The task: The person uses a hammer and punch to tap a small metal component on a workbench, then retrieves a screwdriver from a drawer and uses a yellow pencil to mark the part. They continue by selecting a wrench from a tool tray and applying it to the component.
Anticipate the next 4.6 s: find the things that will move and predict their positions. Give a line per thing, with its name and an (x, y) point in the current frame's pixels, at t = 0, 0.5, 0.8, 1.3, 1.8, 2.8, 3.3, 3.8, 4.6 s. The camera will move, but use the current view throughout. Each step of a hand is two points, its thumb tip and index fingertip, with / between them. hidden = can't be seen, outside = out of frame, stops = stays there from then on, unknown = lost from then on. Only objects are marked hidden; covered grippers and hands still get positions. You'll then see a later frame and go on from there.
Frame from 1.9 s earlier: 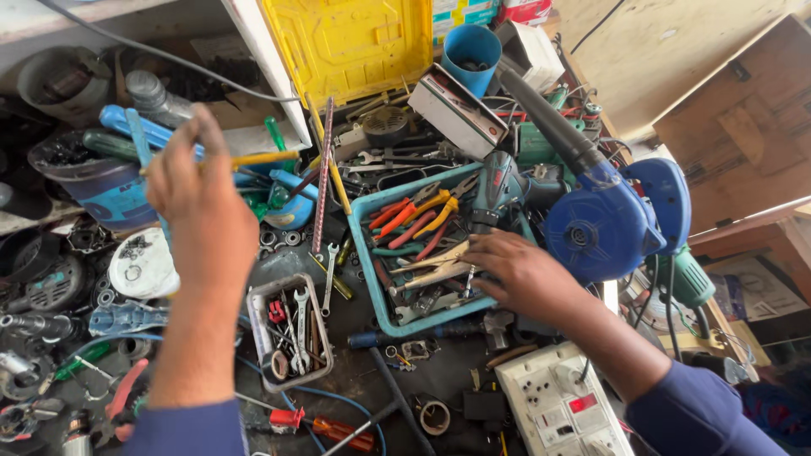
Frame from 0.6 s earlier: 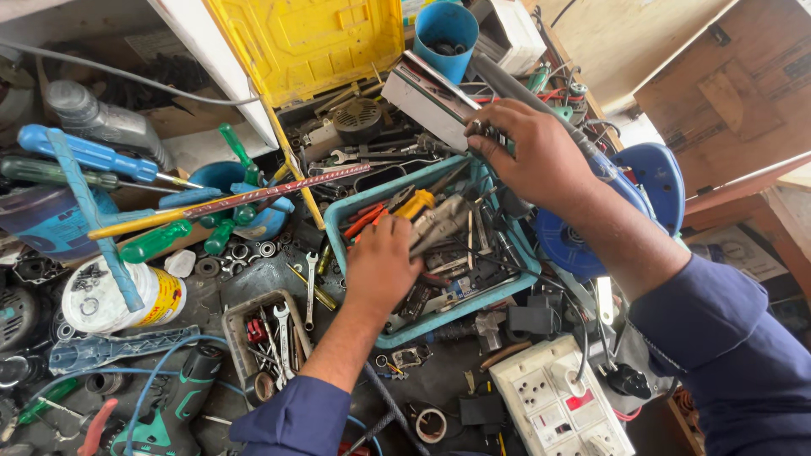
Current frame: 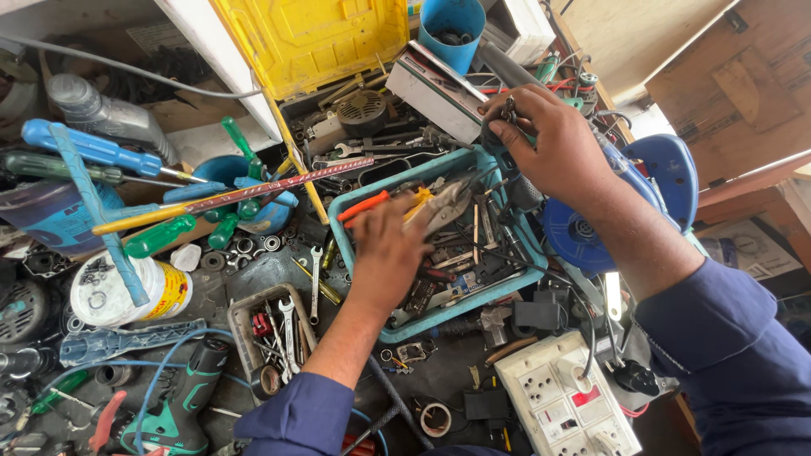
teal cordless drill: (509, 162) (513, 170) (513, 174) (502, 175) (485, 159) (475, 178) stops
small silver combination wrench: hidden hidden (496, 271) (440, 224) (390, 317) (400, 348) (373, 328) (423, 284) hidden
silver locking pliers: (441, 208) (425, 226) (425, 226) (458, 228) (438, 244) stops
left hand: (425, 248)/(428, 209) (460, 263)/(457, 261) (459, 274)/(467, 266) (450, 249)/(419, 205) (386, 286)/(425, 289) (415, 380)/(419, 327) (344, 362)/(351, 335) (426, 316)/(431, 291) (431, 267)/(418, 188)
right hand: (492, 129)/(489, 113) (489, 135)/(488, 115) (489, 141)/(489, 123) (480, 182)/(470, 166) (456, 219)/(446, 206) (427, 424)/(420, 425) (449, 411)/(446, 388) (445, 353)/(440, 304) (462, 373)/(444, 312)

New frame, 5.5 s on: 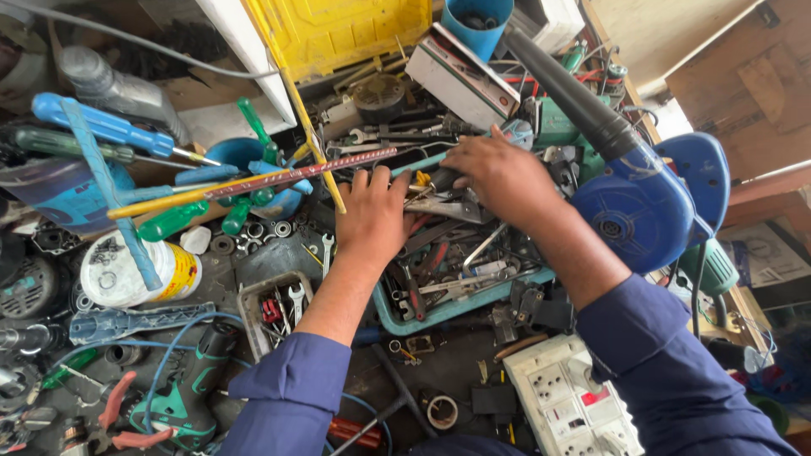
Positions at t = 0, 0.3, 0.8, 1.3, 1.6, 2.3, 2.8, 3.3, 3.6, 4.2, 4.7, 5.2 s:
long silver ring spanner: hidden hidden hidden hidden hidden hidden (493, 144) outside outside outside outside outside
yellow-handled pliers: (418, 182) (407, 210) (407, 210) (407, 210) (407, 210) (407, 210) (407, 210) (407, 210) hidden hidden hidden hidden
silver locking pliers: (446, 208) (451, 244) (447, 242) (447, 242) (447, 242) (447, 242) (447, 242) hidden hidden hidden hidden hidden
left hand: (412, 218)/(407, 175) (433, 270)/(426, 230) (434, 267)/(423, 234) (427, 264)/(416, 234) (426, 263)/(416, 233) (422, 263)/(417, 236) (411, 306)/(414, 294) outside outside outside outside outside
right hand: (458, 187)/(448, 162) (469, 233)/(452, 184) (434, 230)/(438, 176) (362, 130)/(362, 123) (360, 130)/(362, 118) (347, 108)/(349, 103) (533, 117)/(532, 92) outside outside outside outside outside

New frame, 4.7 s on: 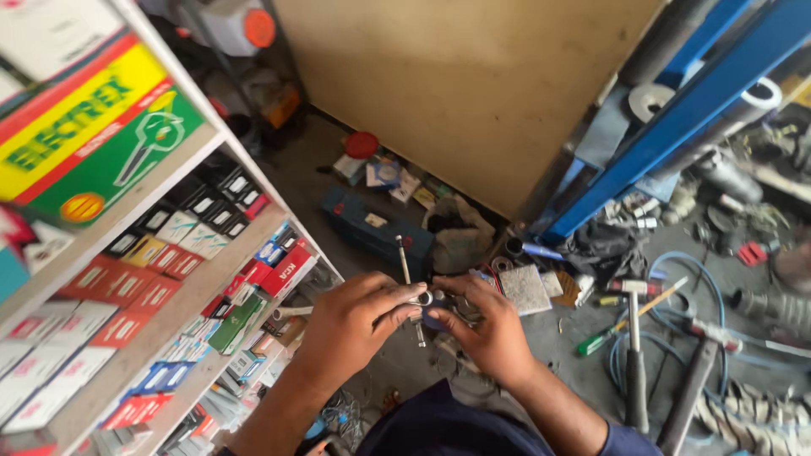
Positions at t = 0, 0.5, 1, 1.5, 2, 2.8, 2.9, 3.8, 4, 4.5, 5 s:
long silver ring spanner: (355, 304) (370, 264) (367, 279) (369, 276) (293, 240) (366, 288) (368, 289) (366, 297) (369, 291) (369, 293) (370, 298)
dark metal shaft with nut: (454, 304) (458, 315) (460, 310) (458, 307) (460, 308) (464, 312) stops
left hand: (419, 311)/(423, 281) (433, 305)/(442, 285) (436, 305)/(437, 283) (417, 292)/(417, 271) (315, 288)/(298, 244) (393, 308)/(434, 281) (391, 309)/(434, 285) (409, 313)/(444, 285) (411, 306)/(449, 279) (435, 311)/(446, 283) (448, 314)/(446, 286)
right hand: (434, 314)/(440, 281) (444, 318)/(446, 297) (445, 313)/(445, 293) (442, 314)/(442, 296) (440, 315)/(441, 295) (444, 316)/(445, 297) stops

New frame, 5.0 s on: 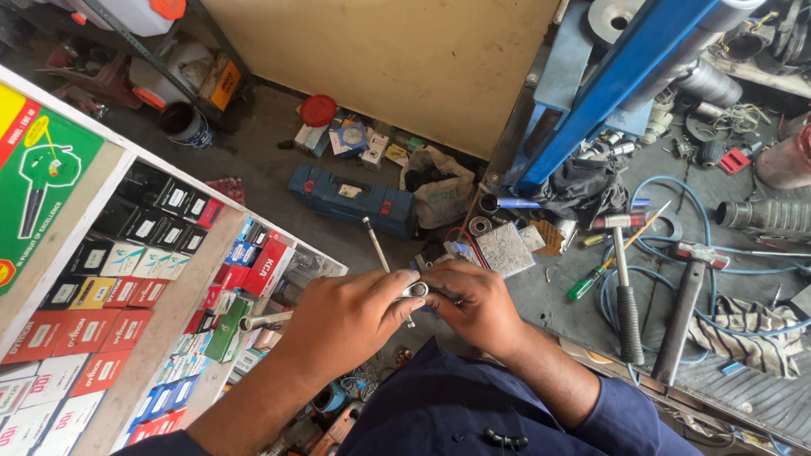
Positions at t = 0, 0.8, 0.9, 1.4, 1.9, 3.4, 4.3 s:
dark metal shaft with nut: (441, 294) (419, 292) (408, 287) (421, 284) (417, 271) (415, 272) (425, 284)
left hand: (421, 305)/(414, 276) (413, 304)/(390, 304) (411, 302)/(386, 304) (383, 309)/(350, 303) (353, 308)/(317, 317) (350, 304)/(315, 307) (416, 296)/(403, 273)
right hand: (427, 299)/(426, 277) (418, 283)/(380, 266) (400, 285)/(356, 269) (401, 273)/(416, 294) (402, 264)/(433, 277) (407, 262)/(432, 275) (457, 273)/(398, 268)

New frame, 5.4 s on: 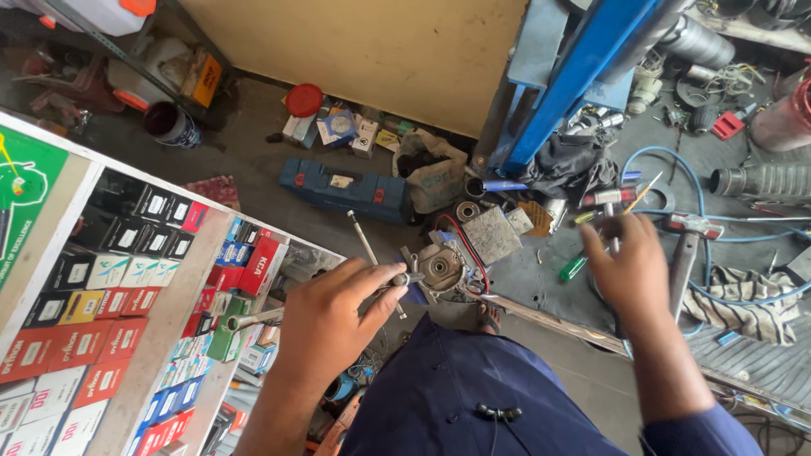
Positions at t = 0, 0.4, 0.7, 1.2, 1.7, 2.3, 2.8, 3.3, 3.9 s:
long silver ring spanner: (319, 304) (314, 311) (311, 310) (310, 308) (312, 306) (307, 314) (437, 352) (635, 415) (790, 274)
dark metal shaft with nut: (405, 279) (410, 283) (405, 284) (405, 284) (403, 281) (402, 284) (482, 355) (675, 452) outside
red-headed hammer with steel handle: (613, 247) (616, 263) (637, 265) (546, 249) (520, 239) (628, 243) (616, 247) stops
left hand: (403, 291)/(398, 267) (411, 295)/(408, 270) (409, 298)/(408, 269) (412, 297)/(406, 271) (411, 292)/(406, 269) (408, 295)/(403, 270) (486, 371)/(482, 343) outside/(700, 442) (799, 283)/outside
right hand: (583, 230)/(603, 230) (603, 295)/(631, 286) (637, 290)/(639, 299) (551, 303)/(560, 260) (501, 277)/(517, 277) (596, 271)/(645, 248) (489, 369)/(488, 361) outside outside

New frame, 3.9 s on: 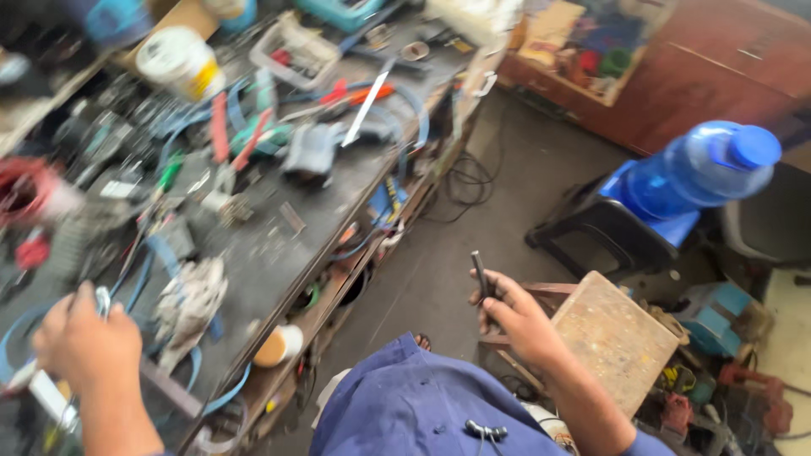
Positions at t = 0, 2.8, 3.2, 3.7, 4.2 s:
dark metal shaft with nut: (483, 281) hidden (564, 45) outside (586, 2)
yellow T-handle socket wrench with silver shaft: hidden outside outside outside (618, 19)
right hand: (486, 304)/(475, 276) outside outside outside (611, 13)/(601, 21)

